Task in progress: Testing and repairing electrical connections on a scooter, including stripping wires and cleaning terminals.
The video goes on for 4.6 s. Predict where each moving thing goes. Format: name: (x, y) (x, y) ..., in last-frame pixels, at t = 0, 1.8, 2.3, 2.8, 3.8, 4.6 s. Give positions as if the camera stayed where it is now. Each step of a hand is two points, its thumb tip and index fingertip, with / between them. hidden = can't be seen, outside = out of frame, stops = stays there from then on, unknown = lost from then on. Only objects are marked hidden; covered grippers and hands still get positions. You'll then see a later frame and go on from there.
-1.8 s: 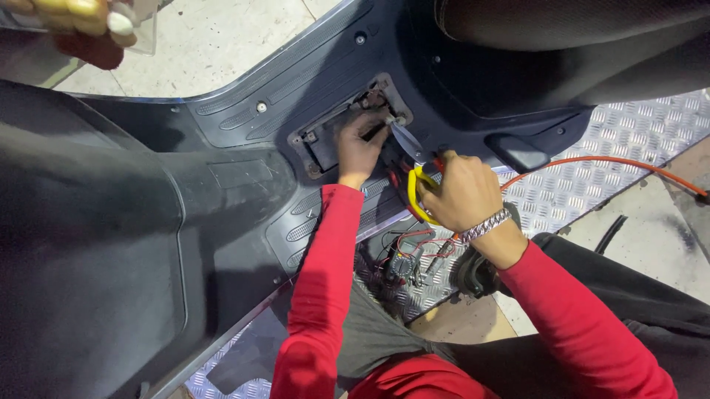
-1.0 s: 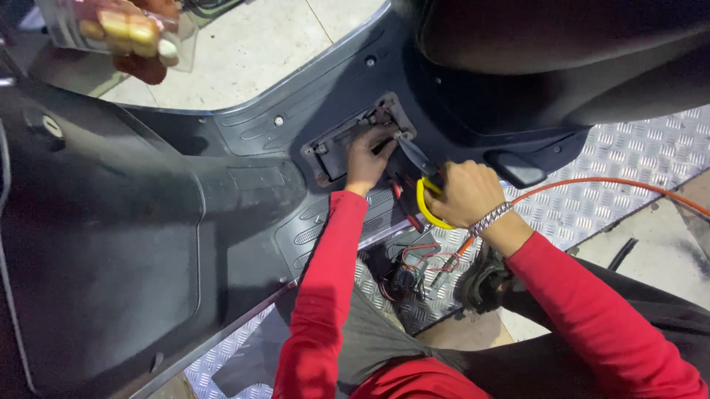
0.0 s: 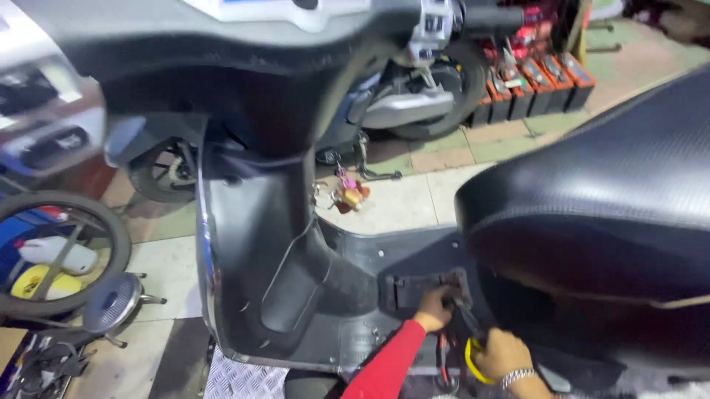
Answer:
scissors with yellow and red handles: (474, 338) hidden (475, 352) (474, 343) (496, 355) (491, 353)

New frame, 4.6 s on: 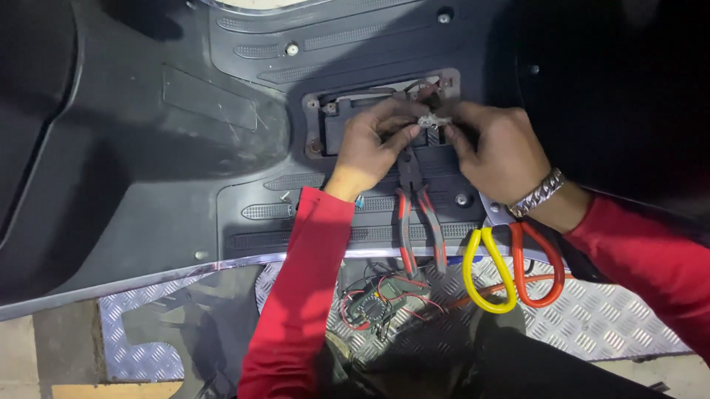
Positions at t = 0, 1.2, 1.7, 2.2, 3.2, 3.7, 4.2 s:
choke cleaner spray can: hidden hidden hidden (409, 307) (568, 266) (560, 228) (554, 224)
small white wire connector: (430, 121) (432, 128) (432, 128) (432, 128) (445, 118) (447, 118) (447, 123)
right hand: (445, 125)/(439, 113) (461, 143)/(480, 124) (431, 341)/(435, 284) (401, 323)/(397, 282) (517, 260)/(561, 179) (506, 214)/(515, 114) (496, 211)/(502, 116)

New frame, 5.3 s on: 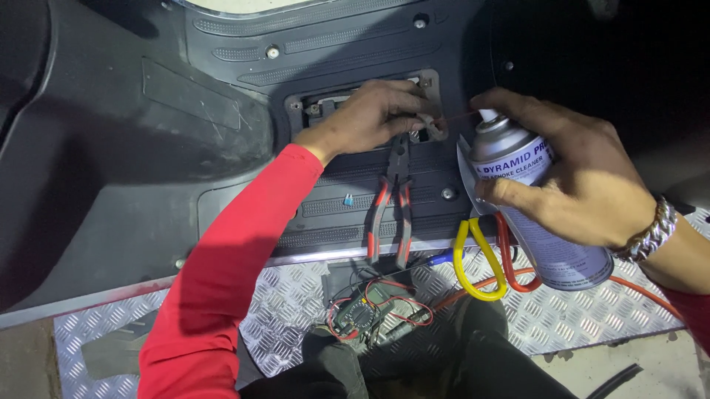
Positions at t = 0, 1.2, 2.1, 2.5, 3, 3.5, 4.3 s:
left hand: (425, 128)/(442, 116) (425, 132)/(439, 119) (420, 134)/(426, 115) (422, 138)/(420, 108) (423, 136)/(420, 119) stops
right hand: (480, 191)/(478, 102) (478, 188)/(474, 99) (481, 206)/(488, 114) (479, 201)/(482, 113) (480, 195)/(483, 109) (479, 193)/(483, 108) (477, 195)/(476, 109)

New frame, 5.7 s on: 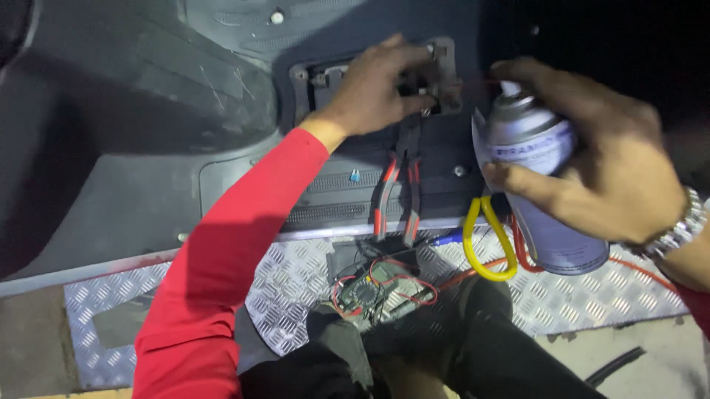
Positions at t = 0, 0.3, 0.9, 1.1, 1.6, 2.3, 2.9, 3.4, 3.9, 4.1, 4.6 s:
choke cleaner spray can: (544, 183) (521, 338) (295, 293) (259, 265) (264, 265) (270, 270) stops
metal air blow gun with orange hose: (410, 303) (410, 303) (410, 303) (410, 303) (417, 300) (472, 316) (574, 286) (607, 157) (586, 146) stops
small white wire connector: (435, 94) (427, 102) (427, 102) (427, 102) (427, 102) (427, 102) (433, 100) (451, 88) stops
left hand: (432, 102)/(434, 62) (402, 135)/(390, 109) (317, 298)/(298, 270) (305, 261)/(281, 247) (291, 273)/(254, 266) (277, 289)/(269, 267) (431, 127)/(431, 73) (445, 98)/(446, 77) (445, 105)/(444, 87) (442, 106)/(443, 86) (440, 112)/(443, 87)
right hand: (487, 173)/(499, 74) outside/(500, 263) (413, 319)/(401, 298) (454, 298)/(446, 279) (431, 306)/(433, 304) (532, 306)/(492, 288) (619, 304)/(621, 279) (572, 180)/(585, 188) (545, 149)/(550, 149) (543, 151)/(551, 155) (538, 150)/(557, 161)

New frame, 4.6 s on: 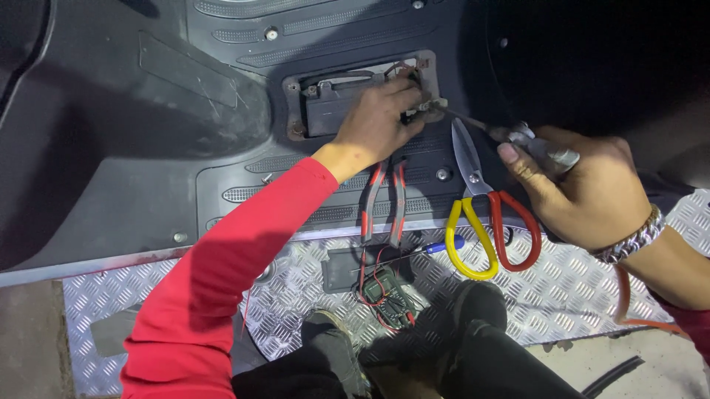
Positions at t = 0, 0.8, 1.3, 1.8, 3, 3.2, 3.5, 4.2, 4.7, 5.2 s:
metal air blow gun with orange hose: (532, 146) (492, 160) (492, 155) (506, 148) (427, 374) (424, 358) (407, 274) hidden hidden hidden
small white wire connector: (432, 104) (433, 97) (422, 76) (429, 98) (413, 100) (413, 100) (413, 100) hidden hidden hidden
left hand: (423, 122)/(425, 99) (419, 105)/(435, 85) (419, 88)/(427, 71) (419, 104)/(425, 93) (385, 96)/(397, 75) (382, 87)/(393, 74) (376, 97)/(376, 81) unknown
right hand: (509, 154)/(528, 164) (477, 178)/(503, 163) (479, 163)/(498, 143) (490, 156)/(517, 164) outside/(437, 359) (447, 383)/(413, 329) (418, 301)/(404, 264) unknown

